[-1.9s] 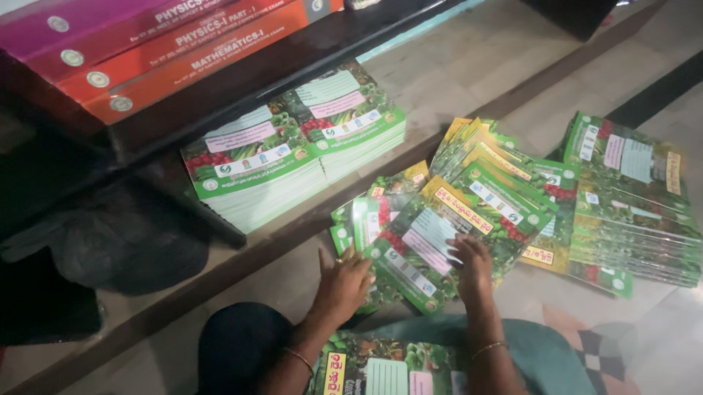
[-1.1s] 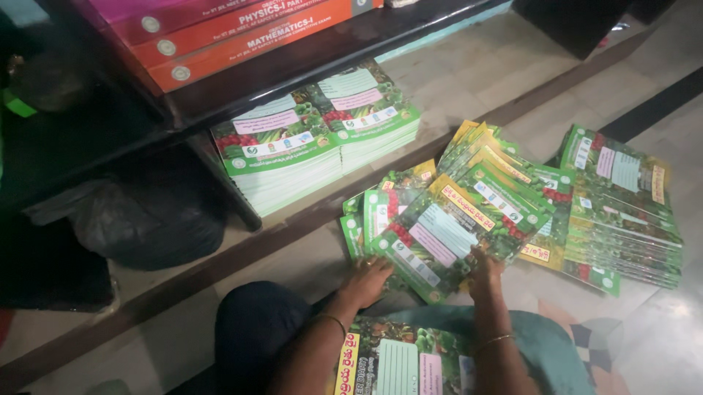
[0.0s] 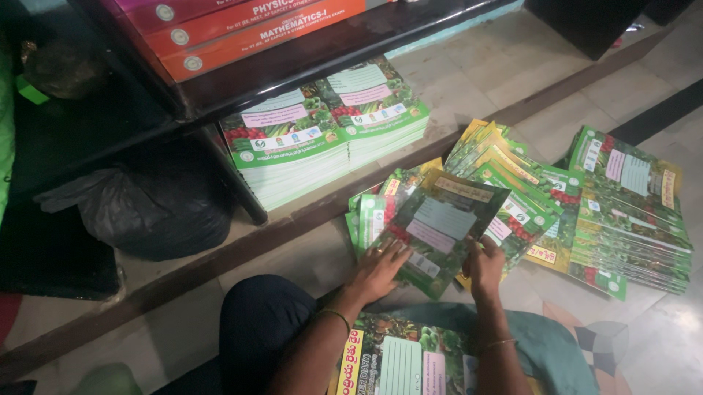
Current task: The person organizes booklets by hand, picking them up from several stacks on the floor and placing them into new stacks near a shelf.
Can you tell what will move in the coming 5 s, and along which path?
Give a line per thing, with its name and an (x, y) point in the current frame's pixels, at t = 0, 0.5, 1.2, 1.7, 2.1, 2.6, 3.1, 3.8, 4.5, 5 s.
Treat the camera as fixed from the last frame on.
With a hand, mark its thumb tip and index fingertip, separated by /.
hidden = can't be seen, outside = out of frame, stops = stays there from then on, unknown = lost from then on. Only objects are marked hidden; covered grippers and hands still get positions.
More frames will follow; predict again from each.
green vegetable-cover booklet: (442, 230) (443, 231) (455, 209) (449, 214) (423, 188) (420, 189) (407, 158) (284, 126) stops
left hand: (397, 284)/(409, 247) (401, 277)/(408, 240) (378, 244)/(377, 218) (388, 240)/(385, 218) (370, 226)/(364, 210) (400, 253)/(419, 224) (393, 209)/(410, 197) (306, 168)/(283, 135) (304, 159)/(282, 129) (300, 158)/(278, 128)
right hand: (469, 237)/(466, 240) (476, 232)/(486, 227) (493, 236)/(503, 224) (492, 232)/(502, 218) (451, 241)/(453, 230) (456, 240)/(457, 218) stops

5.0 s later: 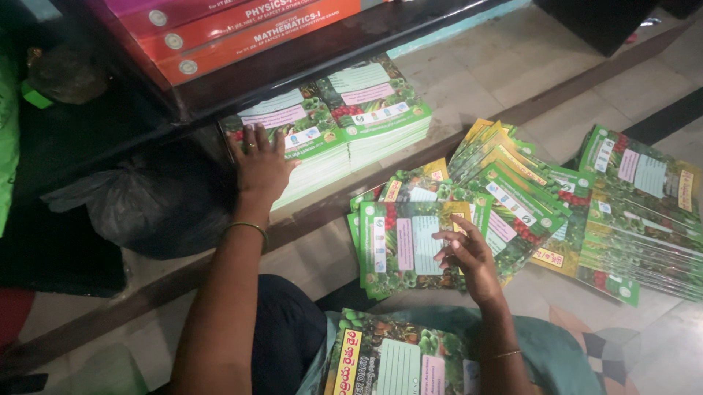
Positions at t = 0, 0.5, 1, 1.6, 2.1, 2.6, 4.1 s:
green vegetable-cover booklet: (416, 245) (416, 245) (416, 245) (402, 225) (404, 228) (414, 234) (427, 246)
loose pile of green booklets: (403, 359) (403, 359) (403, 359) (403, 359) (403, 359) (403, 359) (463, 381)
left hand: (299, 159)/(278, 129) (300, 160)/(280, 130) (335, 195)/(328, 165) (374, 257)/(376, 238) (376, 260)/(374, 249) (351, 298)/(340, 294) (446, 371)/(417, 356)
right hand: (454, 243)/(453, 218) (450, 243)/(451, 219) (444, 243)/(442, 220) (462, 244)/(481, 244) (460, 248)/(458, 253) (454, 254)/(461, 246) (560, 298)/(557, 289)

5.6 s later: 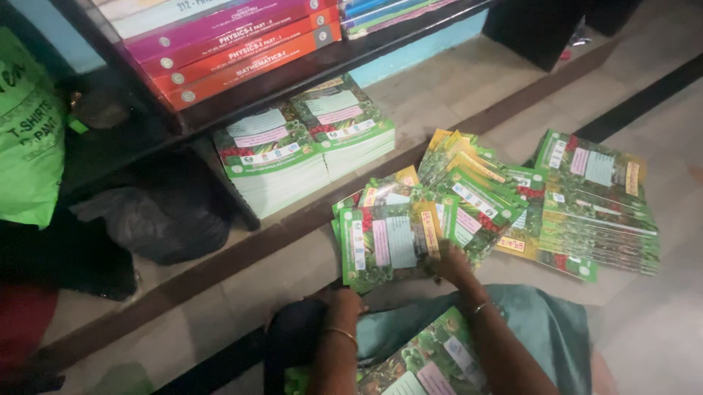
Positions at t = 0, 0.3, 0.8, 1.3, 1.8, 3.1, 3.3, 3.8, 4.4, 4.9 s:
green vegetable-cover booklet: (392, 241) (392, 246) (390, 245) (387, 240) (386, 244) (400, 222) (397, 222) (396, 209) (414, 183) (341, 129)
left hand: (372, 295)/(351, 296) (376, 304)/(356, 303) (384, 305)/(360, 302) (391, 305)/(372, 295) (367, 267)/(341, 260) (356, 244)/(348, 232) (338, 241)/(332, 230) (351, 242)/(340, 227) (396, 226)/(409, 208) (352, 181)/(338, 146)
right hand: (426, 257)/(439, 239) (425, 267)/(436, 254) (421, 275)/(431, 254) (420, 271)/(434, 244) (428, 260)/(443, 253) (447, 231)/(451, 218) (447, 232)/(444, 221) (430, 248)/(440, 225) (455, 220)/(456, 199) (452, 215)/(446, 204)

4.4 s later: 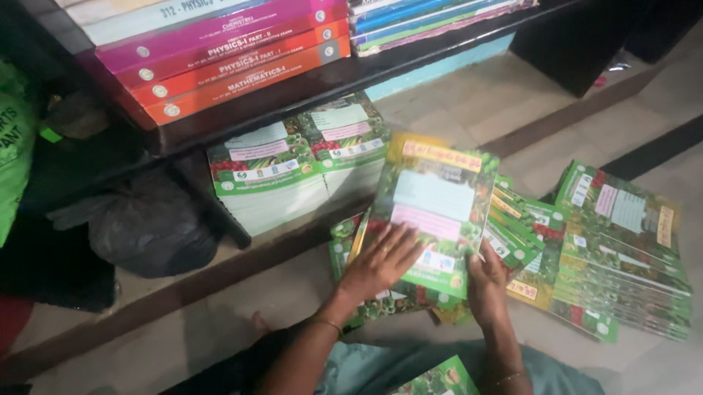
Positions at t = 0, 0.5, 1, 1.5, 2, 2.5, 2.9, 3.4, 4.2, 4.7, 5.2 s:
green vegetable-cover booklet: (428, 215) (353, 141) (351, 138) (347, 130) (342, 128) stops
loose pile of green booklets: (437, 381) (437, 381) (437, 381) (437, 381) (437, 381) outside outside outside (478, 386) (470, 370) (470, 370)
left hand: (404, 258)/(420, 240) (360, 197)/(348, 158) (338, 175)/(333, 160) (340, 163)/(334, 160) (351, 232)/(348, 207) outside outside outside/(332, 388) (339, 383)/(319, 390) (362, 243)/(355, 240) (357, 251)/(348, 232)
right hand: (471, 256)/(474, 231) (467, 249)/(462, 234) (464, 248)/(457, 235) (461, 247)/(454, 236) (478, 269)/(480, 257) (587, 325)/(591, 305) outside/(454, 384) (458, 387)/(464, 375) (446, 314)/(446, 284) (434, 248)/(452, 226) (436, 252)/(462, 227)

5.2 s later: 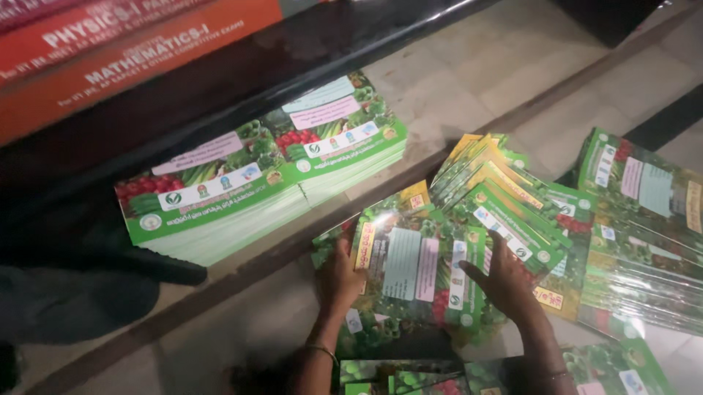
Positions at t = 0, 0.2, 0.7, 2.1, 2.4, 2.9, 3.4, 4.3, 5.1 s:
green vegetable-cover booklet: (415, 268) (415, 267) (425, 273) (454, 191) (373, 124) (345, 127) (344, 127) (336, 119) (336, 119)
green vegetable-cover booklet: (384, 327) (384, 327) (384, 327) (384, 327) (384, 327) (384, 327) (384, 327) (409, 283) (409, 286)
left hand: (364, 270)/(350, 244) (377, 272)/(350, 242) (370, 240)/(372, 239) (443, 235)/(453, 210) (363, 153)/(373, 117) (351, 172)/(326, 138) (344, 175)/(328, 139) (377, 259)/(372, 235) (366, 273)/(366, 239)
right hand: (464, 268)/(493, 234) (466, 265)/(502, 232) (477, 261)/(476, 236) (536, 241)/(505, 218) (533, 241)/(509, 220) (515, 245)/(497, 225) (506, 250)/(493, 225) (467, 293)/(466, 264) (463, 293)/(462, 264)

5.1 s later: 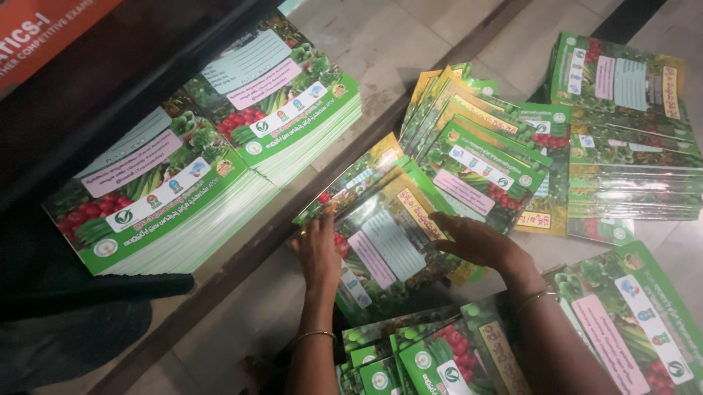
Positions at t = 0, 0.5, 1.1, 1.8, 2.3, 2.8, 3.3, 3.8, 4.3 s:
green vegetable-cover booklet: (384, 248) (377, 186) (355, 157) (363, 169) (341, 173) (79, 227) (43, 244) (44, 228) (50, 220)
left hand: (337, 244)/(330, 210) (328, 215)/(322, 212) (315, 215)/(321, 209) (359, 231)/(315, 189) (377, 237)/(389, 214) (210, 229)/(200, 195) (216, 235)/(185, 208) (195, 227)/(165, 207) (204, 216)/(155, 198)
right hand: (435, 245)/(431, 216) (444, 214)/(484, 168) (435, 211)/(441, 170) (438, 210)/(436, 184) (436, 213)/(429, 176) (443, 218)/(419, 181) (433, 222)/(413, 185) (429, 218)/(412, 184) (425, 224)/(412, 188)

